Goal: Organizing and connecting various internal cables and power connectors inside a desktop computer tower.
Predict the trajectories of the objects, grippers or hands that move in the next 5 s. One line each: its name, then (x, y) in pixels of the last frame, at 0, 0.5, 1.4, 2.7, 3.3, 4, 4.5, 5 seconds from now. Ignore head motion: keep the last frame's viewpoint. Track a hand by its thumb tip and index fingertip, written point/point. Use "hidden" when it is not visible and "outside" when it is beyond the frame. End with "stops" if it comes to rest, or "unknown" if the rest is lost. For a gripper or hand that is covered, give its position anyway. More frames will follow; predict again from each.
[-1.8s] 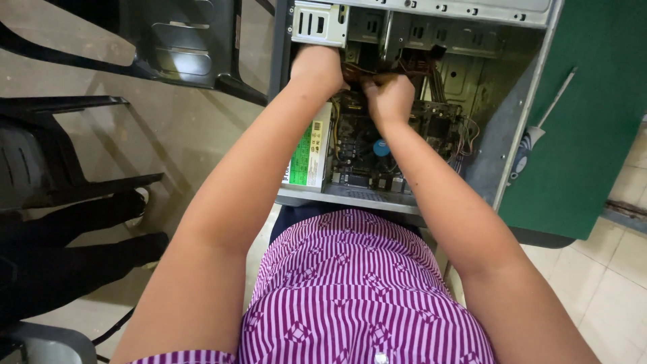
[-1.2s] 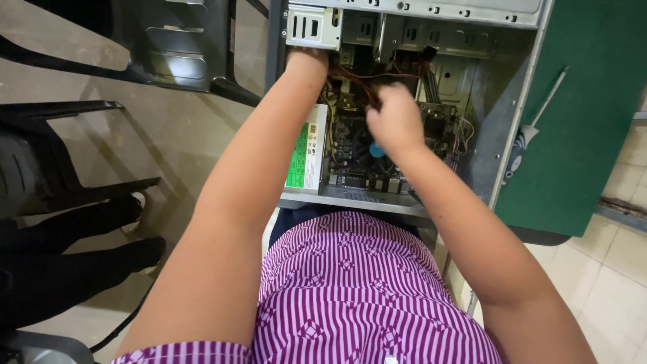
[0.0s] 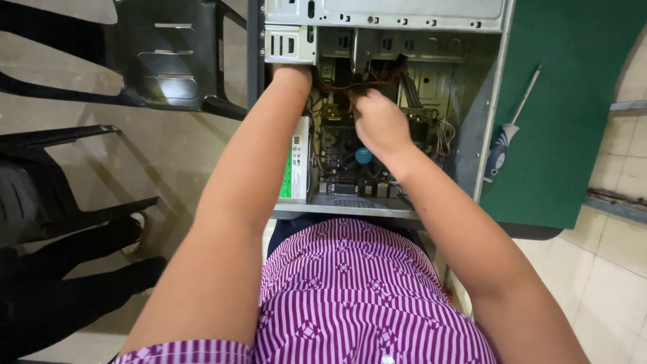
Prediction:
bundle of multicolored power cables with black connectors: (349, 89) (352, 93) (367, 103) (347, 100) (363, 108) (364, 101) (348, 114) (359, 110)
left hand: (307, 77)/(305, 70) (315, 97)/(306, 100) (355, 103)/(352, 101) (356, 119)/(339, 88) (341, 103)/(336, 107) (349, 96)/(360, 95) (351, 98)/(334, 107) (345, 110)/(347, 80)
right hand: (369, 113)/(347, 97) (381, 116)/(380, 104) (382, 110)/(383, 93) (349, 143)/(341, 138) (383, 97)/(392, 83) (374, 126)/(372, 100) (357, 140)/(345, 113) (373, 128)/(372, 110)

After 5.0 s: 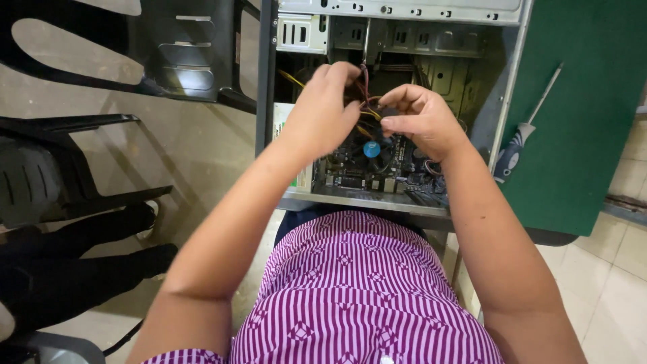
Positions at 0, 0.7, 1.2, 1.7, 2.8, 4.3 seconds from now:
bundle of multicolored power cables with black connectors: (368, 105) (371, 103) (367, 104) (364, 105) (362, 96) (363, 87)
left hand: (354, 104)/(356, 75) (365, 86)/(369, 95) (361, 96)/(364, 108) (357, 93)/(362, 103) (349, 99)/(354, 100) (343, 89)/(335, 86)
right hand: (382, 124)/(382, 106) (393, 116)/(385, 111) (398, 101)/(394, 92) (395, 96)/(389, 108) (399, 89)/(401, 79) (399, 93)/(410, 89)

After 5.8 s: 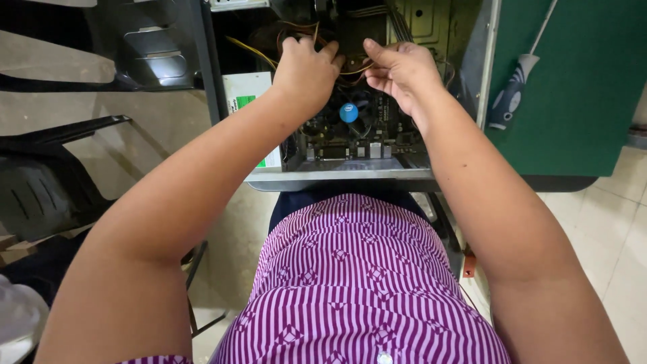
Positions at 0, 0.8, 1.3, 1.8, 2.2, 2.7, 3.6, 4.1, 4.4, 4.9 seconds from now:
bundle of multicolored power cables with black connectors: (350, 69) (331, 62) (325, 51) (331, 53) (332, 53) (329, 54) (323, 74) (327, 85) (331, 89) (332, 92)
left hand: (326, 83)/(341, 54) (288, 73)/(298, 51) (298, 55)/(294, 37) (330, 11)/(315, 11) (323, 43)/(307, 22) (321, 45)/(305, 30) (330, 50)/(313, 39) (333, 52)/(316, 44) stops
right hand: (364, 43)/(380, 53) (359, 26)/(372, 40) (342, 44)/(345, 41) (339, 50)/(343, 42) (337, 47)/(338, 40) (337, 49)/(339, 43) (349, 59)/(341, 47) (353, 51)/(347, 47) (352, 44)/(347, 45) (348, 47)/(343, 47)

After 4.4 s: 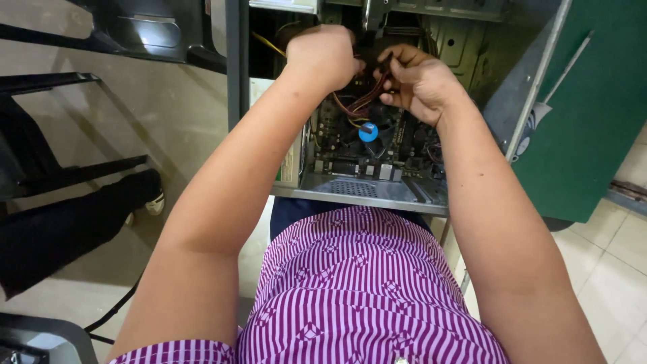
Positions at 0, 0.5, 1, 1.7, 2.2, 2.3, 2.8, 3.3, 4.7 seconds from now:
bundle of multicolored power cables with black connectors: (356, 103) (358, 107) (356, 108) (362, 103) (366, 89) (368, 86) (356, 90) (351, 91) (350, 54)
left hand: (363, 63)/(346, 52) (361, 62)/(347, 55) (359, 64)/(346, 57) (363, 63)/(345, 48) (363, 63)/(349, 39) (368, 72)/(350, 47) (357, 67)/(350, 43) (343, 70)/(345, 49) (382, 95)/(382, 75)
right hand: (388, 62)/(383, 63) (384, 65)/(379, 64) (382, 73)/(377, 73) (395, 69)/(400, 49) (402, 45)/(423, 38) (408, 40)/(429, 34) (372, 63)/(378, 58) (365, 60)/(371, 56) (382, 68)/(393, 60)

